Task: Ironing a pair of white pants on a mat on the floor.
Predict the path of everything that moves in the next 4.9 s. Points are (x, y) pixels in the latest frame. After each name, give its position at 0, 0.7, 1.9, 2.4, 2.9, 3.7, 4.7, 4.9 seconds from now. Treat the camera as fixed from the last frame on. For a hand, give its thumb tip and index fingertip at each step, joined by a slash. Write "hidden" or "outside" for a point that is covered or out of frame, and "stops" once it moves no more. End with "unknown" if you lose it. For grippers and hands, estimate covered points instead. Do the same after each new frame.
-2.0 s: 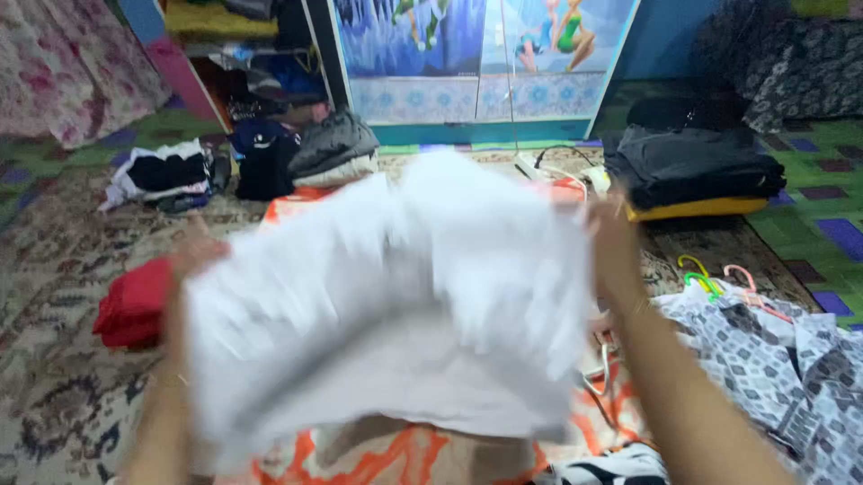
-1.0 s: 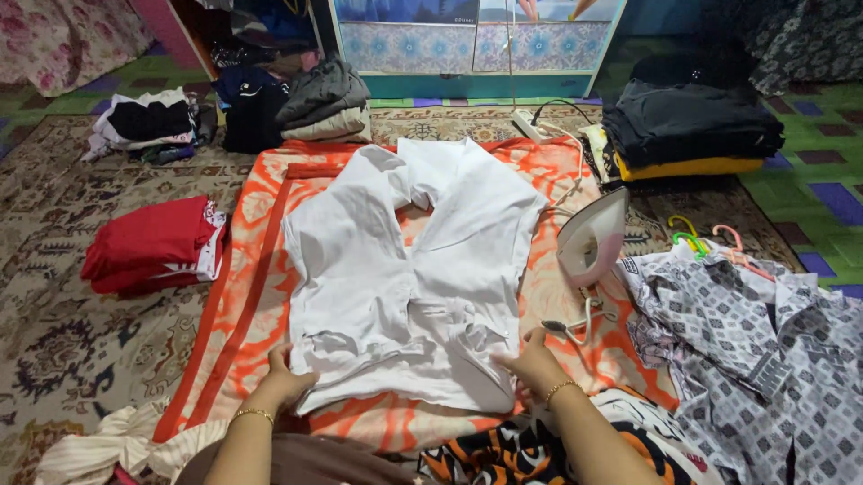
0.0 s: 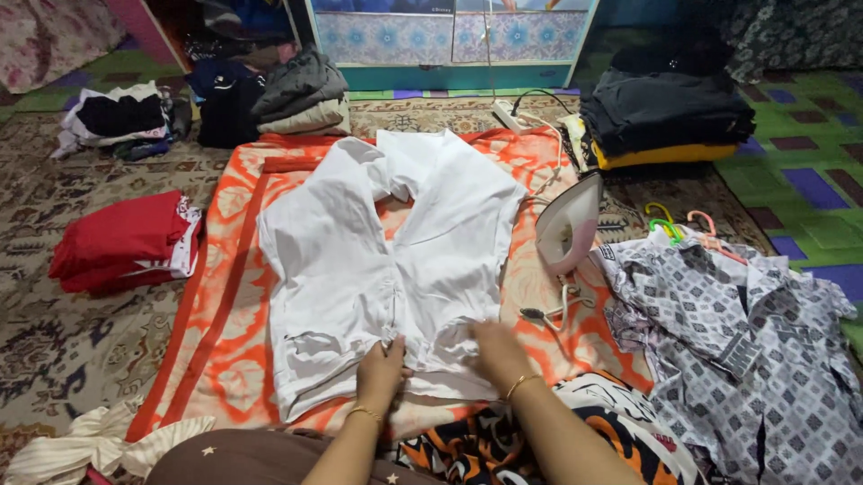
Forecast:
left hand: (406, 339)/(394, 356) (447, 347)/(441, 359) (317, 354)/(319, 349) (333, 340)/(334, 342) (327, 349)/(324, 346) (306, 378)/(314, 361) (412, 381)/(415, 342) (391, 366)/(384, 344)
right hand: (463, 372)/(463, 346) (455, 337)/(452, 335) (398, 358)/(389, 353) (340, 353)/(327, 343) (346, 367)/(330, 357) (483, 379)/(475, 366) (532, 274)/(572, 266) (553, 246)/(572, 247)

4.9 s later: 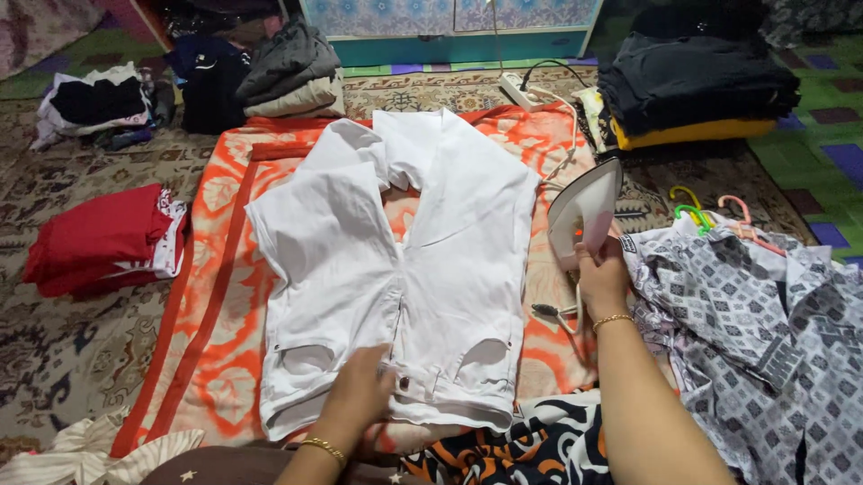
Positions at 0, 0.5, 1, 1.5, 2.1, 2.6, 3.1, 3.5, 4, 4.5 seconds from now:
pink and white iron: (584, 218) (452, 306) (411, 317) (405, 316) (404, 318) (406, 278) (433, 301) (460, 271) (459, 291) (470, 262)
left hand: (398, 376)/(390, 351) (393, 364)/(371, 362) (380, 358)/(369, 364) (385, 378)/(371, 362) (386, 375)/(371, 361) (382, 375)/(369, 360) (427, 388)/(428, 388) (432, 409)/(442, 406) (431, 399)/(438, 367) (432, 399)/(443, 366)
right hand: (574, 241)/(594, 241) (455, 256)/(466, 281) (409, 267)/(427, 285) (405, 267)/(426, 283) (404, 277)/(425, 289) (405, 239)/(426, 245) (437, 262)/(460, 269) (467, 236)/(491, 242) (470, 257)/(494, 268) (481, 222)/(504, 233)

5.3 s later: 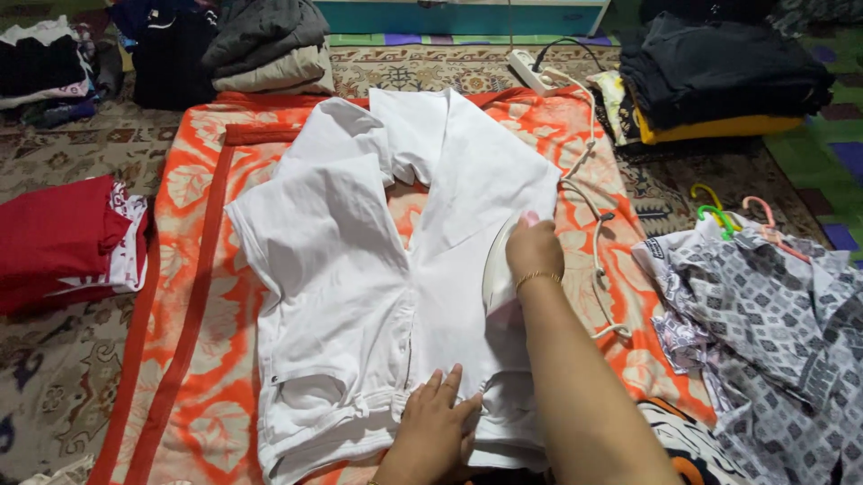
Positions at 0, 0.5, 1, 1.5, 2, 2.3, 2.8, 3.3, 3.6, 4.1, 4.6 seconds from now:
white pants: (409, 275) (409, 275) (409, 275) (409, 275) (388, 283) (396, 275) (412, 283) (415, 282) (411, 286) (405, 282) (402, 271)
pink and white iron: (508, 264) (505, 276) (482, 276) (485, 302) (403, 312) (362, 303) (356, 338) (360, 339) (352, 356) (350, 345) (353, 304)
left hand: (467, 432)/(478, 397) (462, 447)/(477, 404) (465, 442)/(471, 404) (288, 337)/(267, 324) (284, 334)/(250, 316) (306, 342)/(276, 336) (352, 412)/(338, 403) (326, 352)/(325, 353) (311, 362)/(300, 355) (321, 375)/(324, 381) (285, 288)/(260, 288)
right hand: (524, 220)/(545, 234) (519, 222)/(537, 237) (485, 228)/(504, 245) (487, 252)/(508, 267) (395, 271)/(408, 289) (342, 255)/(370, 273) (347, 293)/(374, 299) (346, 296)/(373, 299) (339, 310)/(366, 315) (340, 292)/(365, 303) (347, 262)/(372, 271)

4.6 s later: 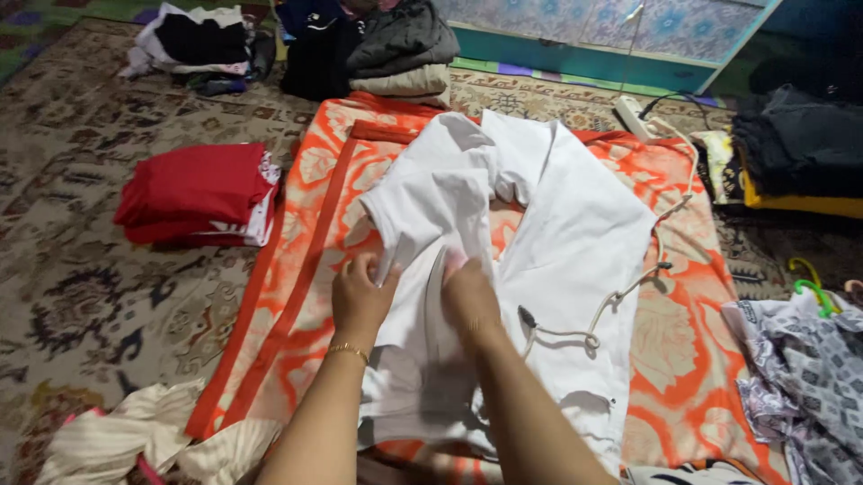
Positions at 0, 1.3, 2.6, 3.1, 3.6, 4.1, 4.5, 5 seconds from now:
white pants: (499, 279) (506, 281) (514, 294) (514, 294) (514, 294) (518, 304) (512, 304) (509, 306)
pink and white iron: (450, 299) (412, 308) (453, 296) (455, 292) (455, 343) (443, 340) (426, 352) (398, 358)
left hand: (397, 272)/(374, 267) (367, 367)/(355, 349) (405, 360)/(391, 349) (484, 443)/(478, 420) (404, 434)/(402, 418) (369, 420)/(372, 420) (354, 422)/(360, 416) (344, 417)/(347, 411)
right hand: (455, 260)/(471, 273) (395, 271)/(416, 280) (444, 259)/(464, 260) (444, 254)/(460, 250) (443, 300)/(466, 301) (436, 300)/(456, 308) (414, 315)/(438, 320) (387, 313)/(412, 320)

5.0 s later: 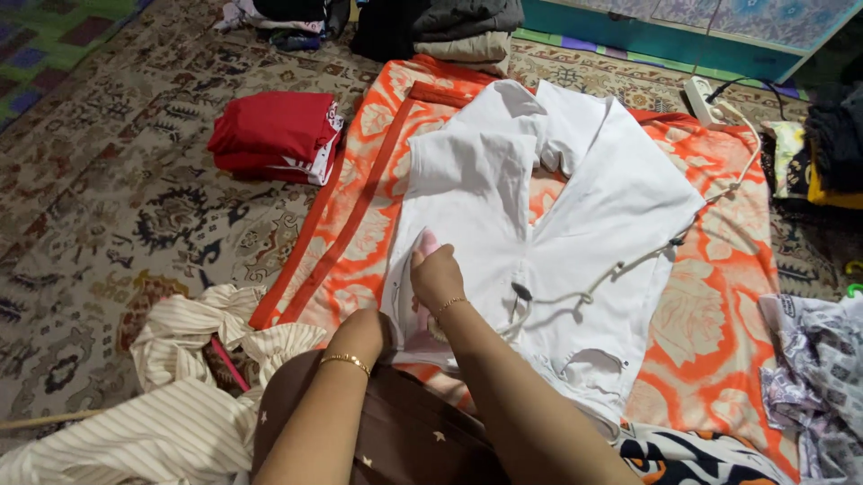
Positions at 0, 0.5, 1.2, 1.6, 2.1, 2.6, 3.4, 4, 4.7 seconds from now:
pink and white iron: (425, 286) (469, 273) (513, 298) (700, 293) (558, 310) (558, 305) (622, 282) (642, 302) (815, 324)
left hand: (373, 331)/(377, 329) (394, 323)/(399, 320) (473, 366)/(472, 338) (498, 337)/(483, 338) (489, 335)/(477, 336) (490, 341)/(490, 324) (521, 381)/(518, 337) stops
right hand: (420, 244)/(441, 256) (454, 242)/(469, 244) (498, 274)/(519, 267) (653, 269)/(683, 271) (560, 268)/(565, 285) (556, 268)/(570, 279) (616, 249)/(634, 250) (631, 267)/(651, 275) (760, 329)/(782, 323)

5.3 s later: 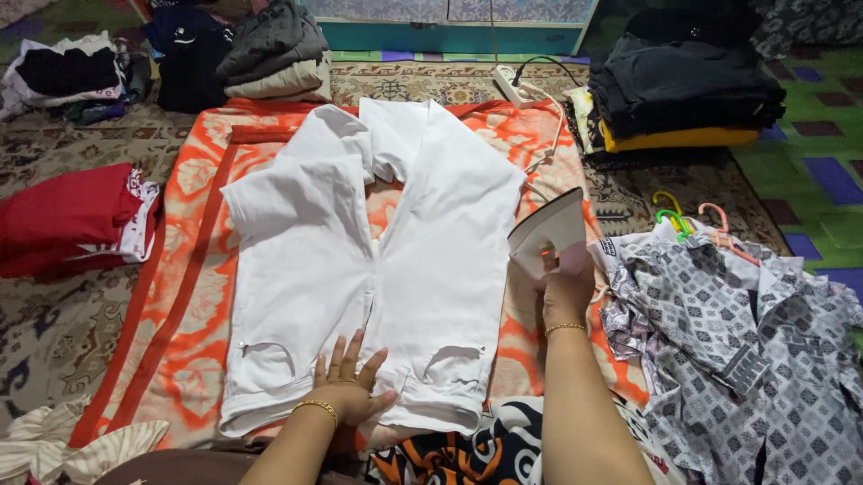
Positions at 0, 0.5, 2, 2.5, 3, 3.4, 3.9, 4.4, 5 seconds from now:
white pants: (376, 265) (376, 265) (180, 322) (100, 245) (238, 115) (301, 213) (280, 235) (285, 238) (305, 234)
pink and white iron: (549, 249) (574, 239) (538, 220) (538, 220) (538, 220) (538, 220) (538, 220) (568, 231) (579, 175)
left hand: (394, 398)/(382, 353) (397, 424)/(382, 349) unknown
right hand: (548, 274)/(573, 242) (563, 276)/(602, 263) (365, 244)/(335, 243) (356, 142)/(328, 133) (462, 91)/(432, 67) (474, 228)/(458, 218) (502, 281)/(487, 275) (562, 262)/(589, 258) (572, 201)/(596, 195)

